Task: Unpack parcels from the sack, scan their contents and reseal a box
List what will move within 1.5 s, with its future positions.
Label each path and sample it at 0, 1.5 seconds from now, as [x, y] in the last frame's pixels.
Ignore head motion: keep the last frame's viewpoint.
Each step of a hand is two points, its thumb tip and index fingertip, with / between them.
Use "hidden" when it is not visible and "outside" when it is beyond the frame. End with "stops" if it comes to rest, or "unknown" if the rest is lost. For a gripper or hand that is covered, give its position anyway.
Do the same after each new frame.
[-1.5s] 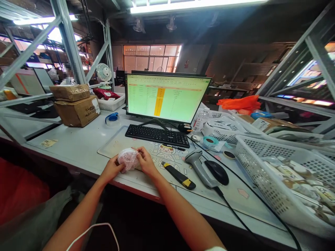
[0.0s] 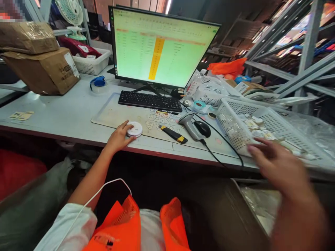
white round device: [134, 129] [122, 124]
left hand: [134, 138]/[133, 127] [116, 121]/[117, 121]

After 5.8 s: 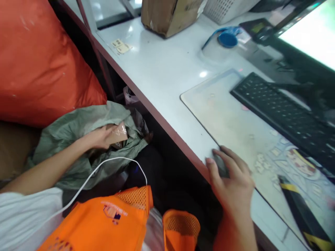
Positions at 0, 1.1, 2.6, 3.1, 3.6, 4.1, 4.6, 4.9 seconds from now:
grey barcode scanner: [221, 165] outside outside stops
small cardboard box with shipping label: hidden [334, 142] hidden [243, 121] [248, 125] [315, 154] [299, 169] [304, 173]
black and yellow utility knife: [303, 215] [303, 215] [303, 215] [303, 215] [291, 192] outside outside outside
right hand: [207, 158]/[211, 150] outside outside outside [289, 193]/[292, 180] unknown

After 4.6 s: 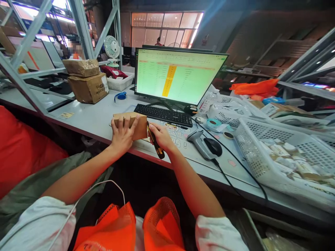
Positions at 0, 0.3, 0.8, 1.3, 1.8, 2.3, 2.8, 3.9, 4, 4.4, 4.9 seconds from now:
small cardboard box with shipping label: [132, 126] [132, 127] [130, 128] [139, 126] [142, 131] [143, 132] [145, 135] [139, 129] [138, 128] [142, 129] [142, 126]
black and yellow utility knife: [155, 142] [156, 150] [154, 162] [184, 134] [179, 133] [179, 141] [143, 102] hidden hidden [161, 129] [161, 129]
left hand: [130, 137]/[138, 115] [130, 138]/[139, 117] [129, 136]/[135, 115] [129, 138]/[114, 111] [130, 139]/[133, 128] [131, 139]/[132, 125] [131, 140]/[131, 121] [127, 133]/[123, 112] [131, 129]/[126, 109] [144, 133]/[142, 125] [145, 134]/[141, 127]
right hand: [148, 124]/[144, 127] [149, 130]/[144, 126] [147, 140]/[144, 135] [173, 119]/[173, 123] [165, 120]/[166, 125] [166, 128]/[170, 136] [126, 117]/[130, 118] [178, 132]/[183, 135] [173, 134]/[176, 138] [161, 122]/[161, 120] [148, 108]/[153, 116]

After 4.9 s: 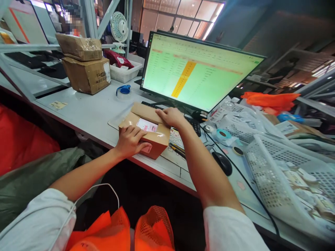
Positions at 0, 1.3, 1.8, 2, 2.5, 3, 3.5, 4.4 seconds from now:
small cardboard box with shipping label: [147, 132] [147, 135] [146, 135] [146, 135] [148, 135] [145, 141] [139, 111] [143, 147]
pink and white printed leaflet: [147, 125] [147, 125] [147, 125] [144, 129] [170, 83] [157, 108] [140, 140] [154, 109]
left hand: [150, 144]/[146, 135] [140, 130]/[137, 124] [129, 118]/[134, 108] [126, 117]/[130, 107] [124, 116]/[127, 107] [122, 117]/[126, 109] [117, 127]/[121, 113] [120, 122]/[123, 111]
right hand: [156, 112]/[160, 120] [158, 114]/[155, 113] [159, 123]/[160, 125] [154, 130]/[158, 130] [190, 98]/[191, 99] [175, 105]/[178, 110] [174, 161]/[161, 153] [172, 101]/[173, 107]

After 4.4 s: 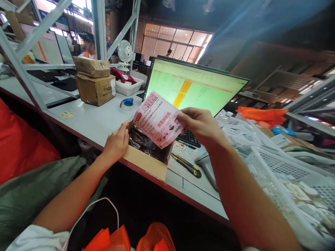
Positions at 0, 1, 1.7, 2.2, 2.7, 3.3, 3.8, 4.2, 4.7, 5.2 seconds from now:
small cardboard box with shipping label: [147, 155] [147, 144] [150, 144] [150, 145] [149, 146] [149, 145] [147, 146] [149, 145] [141, 137] [135, 143]
pink and white printed leaflet: [160, 120] [149, 139] [152, 139] hidden hidden hidden hidden hidden hidden hidden
left hand: [127, 130]/[130, 121] [140, 130]/[143, 123] [133, 147]/[142, 133] [144, 126]/[143, 118] [144, 128]/[145, 129] [141, 125]/[145, 126] [141, 126]/[141, 124] [137, 125]/[139, 126] [136, 125]/[139, 125] [138, 127]/[142, 126]
right hand: [174, 114]/[175, 119] [154, 138]/[154, 137] [171, 142]/[179, 129] [179, 142]/[170, 138] [169, 145]/[167, 140] [170, 143]/[168, 140] [171, 141]/[168, 139] [168, 123]/[166, 120] [120, 102]/[125, 104] [119, 104]/[123, 103]

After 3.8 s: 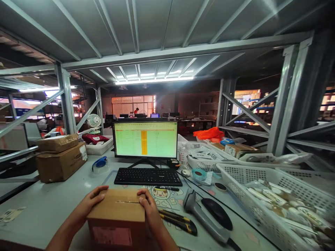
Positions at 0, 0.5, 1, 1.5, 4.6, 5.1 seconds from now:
small cardboard box with shipping label: [118, 218] [121, 216] [123, 211] [120, 222] [131, 203] [131, 203]
blue tape dispenser with clear tape: [100, 165] [100, 165] [99, 166] [96, 167] [145, 188] outside
left hand: [105, 193]/[108, 189] [101, 193]/[105, 192] [101, 192]/[105, 192] [105, 194]/[110, 190] [93, 206]/[112, 208] outside
right hand: [140, 198]/[138, 196] [130, 178]/[131, 174] [89, 167]/[96, 167] [88, 169]/[93, 167] unknown

